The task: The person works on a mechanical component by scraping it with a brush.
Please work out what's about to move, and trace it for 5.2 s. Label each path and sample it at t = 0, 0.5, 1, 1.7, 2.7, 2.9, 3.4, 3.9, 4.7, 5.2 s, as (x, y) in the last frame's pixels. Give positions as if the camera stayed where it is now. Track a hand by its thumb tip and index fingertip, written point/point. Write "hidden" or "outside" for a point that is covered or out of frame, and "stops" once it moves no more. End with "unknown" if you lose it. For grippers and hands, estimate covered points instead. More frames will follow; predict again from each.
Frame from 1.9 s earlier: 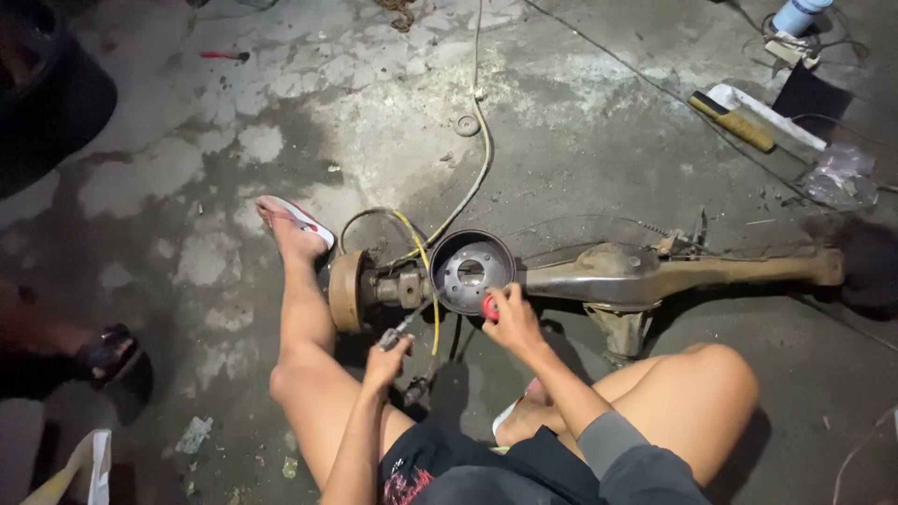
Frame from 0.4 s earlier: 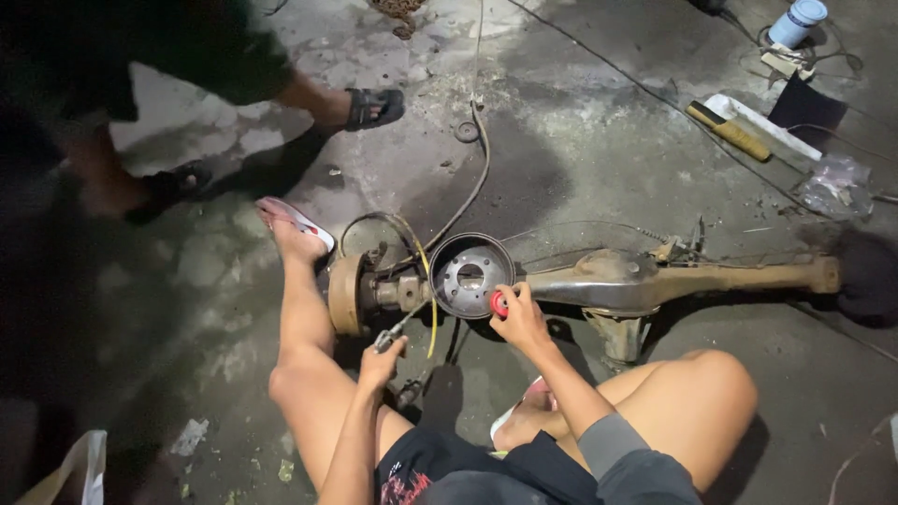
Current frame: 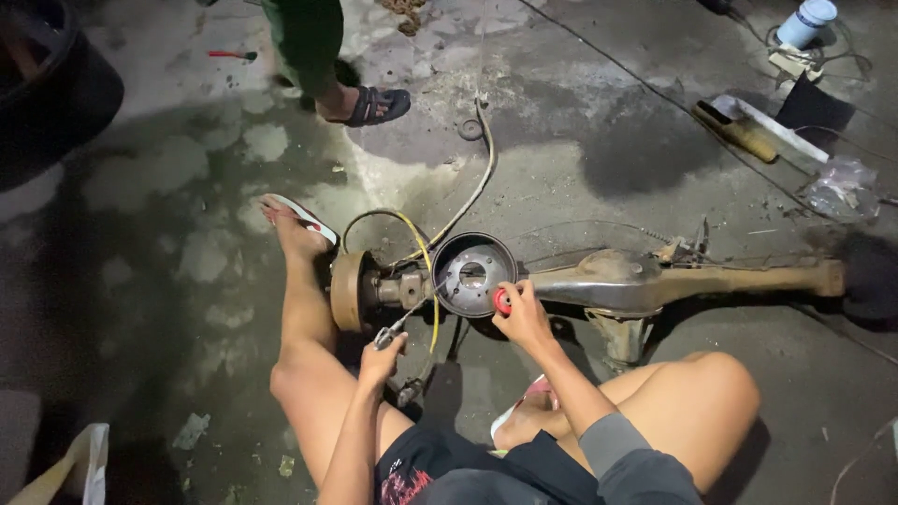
metal air blow gun: (387, 335) (398, 341) (410, 344) (393, 339) (411, 342) (391, 339) (403, 343) (400, 339) (405, 341) (388, 336)
red-topped spray can: (502, 300) (493, 307) (485, 312) (493, 309) (494, 306) (495, 305) (483, 317) (491, 308) (491, 307) (501, 302)
left hand: (406, 338)/(402, 354) (417, 343)/(413, 358) (427, 344)/(420, 358) (412, 342)/(408, 356) (428, 343)/(422, 356) (410, 343)/(405, 357) (421, 343)/(415, 356) (418, 340)/(412, 356) (424, 342)/(420, 356) (409, 339)/(404, 354)
right hand: (499, 319)/(502, 289) (492, 325)/(493, 296) (486, 331)/(483, 302) (491, 328)/(491, 299) (492, 325)/(491, 297) (494, 323)/(494, 295) (483, 335)/(482, 306) (490, 328)/(490, 299) (489, 327)/(491, 297) (498, 320)/(500, 292)

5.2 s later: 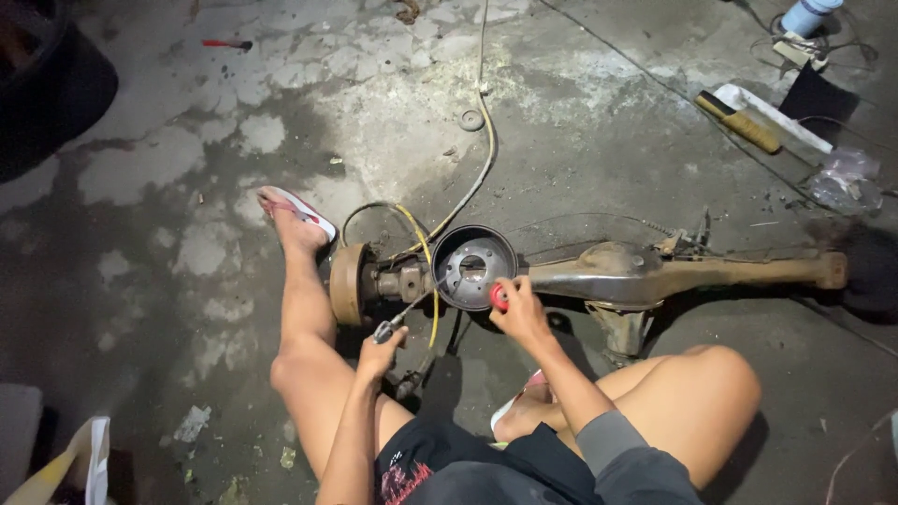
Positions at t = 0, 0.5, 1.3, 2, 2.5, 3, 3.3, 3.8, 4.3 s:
metal air blow gun: (386, 330) (387, 332) (390, 332) (398, 333) (388, 331) (408, 335) (395, 334) (405, 338) (391, 332)
red-topped spray can: (500, 295) (503, 291) (502, 292) (496, 295) (494, 296) (482, 309) (491, 300) (482, 308) (499, 293)
left hand: (407, 332)/(403, 347) (407, 333)/(403, 348) (410, 334)/(404, 347) (420, 336)/(416, 351) (407, 335)/(404, 349) (426, 340)/(422, 354) (415, 336)/(410, 349) (421, 338)/(417, 349) (409, 336)/(405, 349)
right hand: (497, 313)/(498, 285) (502, 310)/(504, 282) (501, 310)/(502, 281) (495, 313)/(495, 286) (493, 317)/(492, 288) (482, 328)/(479, 299) (491, 319)/(489, 292) (484, 328)/(477, 300) (499, 309)/(500, 281)

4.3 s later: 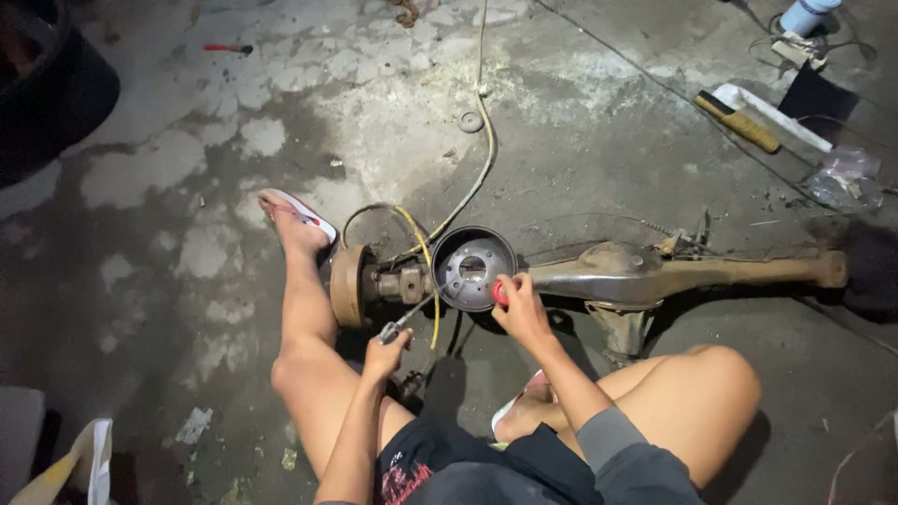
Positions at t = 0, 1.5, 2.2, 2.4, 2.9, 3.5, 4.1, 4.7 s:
red-topped spray can: (500, 292) (502, 289) (488, 305) (501, 293) (481, 314) (508, 290) (482, 313) (498, 294)
right hand: (499, 308)/(500, 280) (500, 308)/(502, 280) (488, 324)/(484, 295) (500, 312)/(500, 282) (482, 335)/(476, 305) (507, 308)/(507, 280) (487, 329)/(481, 301) (496, 312)/(495, 284)

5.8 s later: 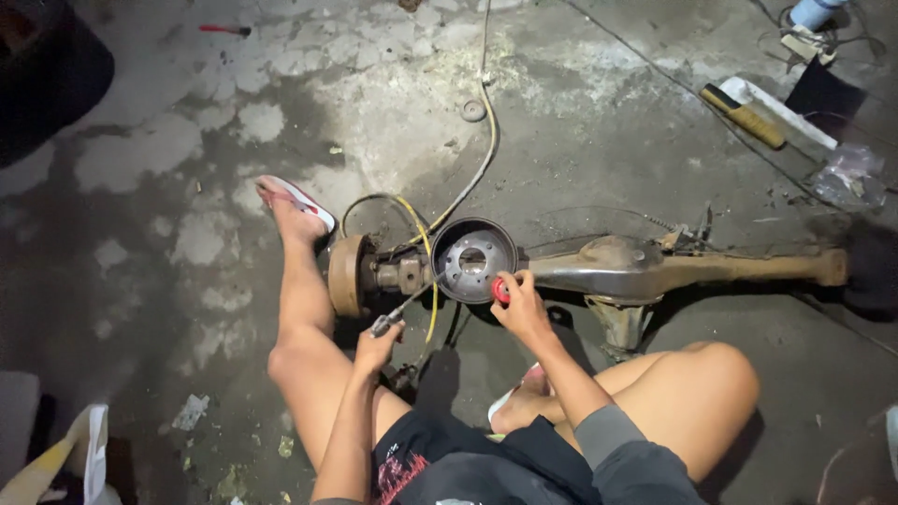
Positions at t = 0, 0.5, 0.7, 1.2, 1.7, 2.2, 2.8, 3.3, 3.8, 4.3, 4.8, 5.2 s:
metal air blow gun: (383, 324) (397, 329) (387, 323) (382, 326) (394, 326) (402, 326) (385, 325) (404, 329) (396, 325) (384, 321) (396, 326) (399, 325)
red-topped spray can: (501, 289) (487, 298) (500, 287) (503, 285) (493, 292) (479, 303) (497, 288) (478, 306) (493, 292) (505, 281) (487, 292) (485, 293)
left hand: (403, 328)/(400, 337) (417, 330)/(411, 343) (408, 323)/(403, 343) (403, 324)/(396, 342) (413, 330)/(409, 342) (422, 328)/(417, 341) (406, 326)/(404, 339) (423, 330)/(418, 341) (414, 328)/(411, 341) (404, 323)/(399, 337) (414, 329)/(410, 341) (418, 328)/(414, 341)
right hand: (499, 307)/(501, 278) (487, 316)/(486, 288) (496, 306)/(497, 277) (502, 304)/(502, 275) (491, 311)/(491, 282) (481, 322)/(477, 293) (496, 305)/(498, 276) (480, 326)/(474, 297) (492, 313)/(487, 286) (502, 300)/(497, 275) (487, 313)/(481, 287) (485, 314)/(480, 288)

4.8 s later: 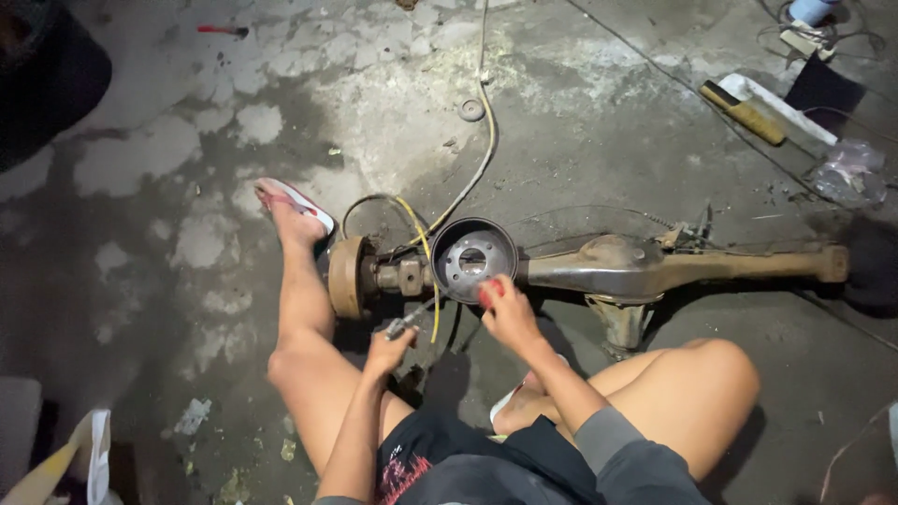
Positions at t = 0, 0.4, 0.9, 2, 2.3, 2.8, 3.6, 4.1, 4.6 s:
right hand: (488, 313)/(482, 287) (487, 314)/(481, 288) (482, 321)/(476, 295) (482, 324)/(473, 296) (490, 309)/(486, 280) (479, 322)/(476, 291) (485, 317)/(483, 288) (481, 320)/(477, 292) (497, 304)/(496, 276)

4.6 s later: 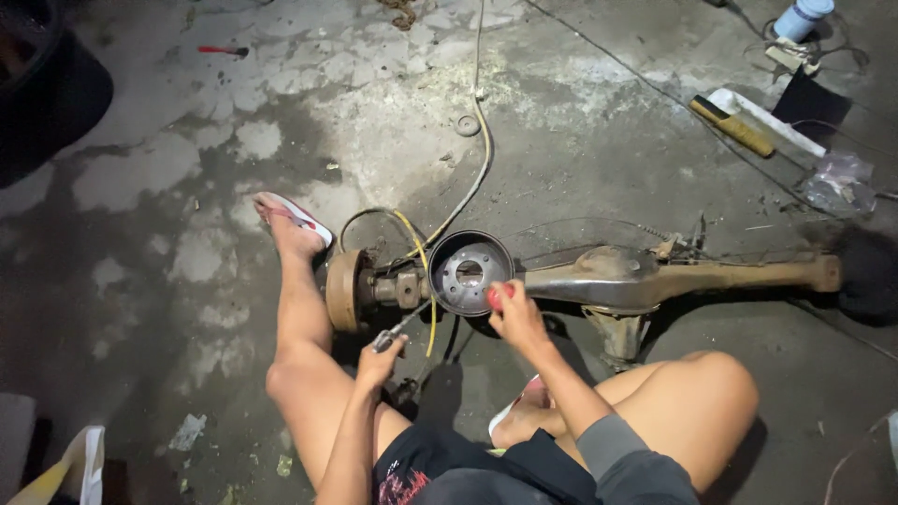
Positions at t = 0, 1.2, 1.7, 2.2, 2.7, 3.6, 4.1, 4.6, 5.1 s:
red-topped spray can: (498, 296) (493, 299) (501, 292) (489, 305) (479, 314) (492, 303) (500, 293) (494, 302) (476, 318)
right hand: (495, 316)/(494, 288) (492, 320)/(489, 290) (498, 312)/(498, 283) (487, 327)/(484, 299) (479, 337)/(473, 308) (488, 322)/(488, 295) (498, 311)/(497, 283) (491, 322)/(488, 294) (479, 339)/(473, 309)

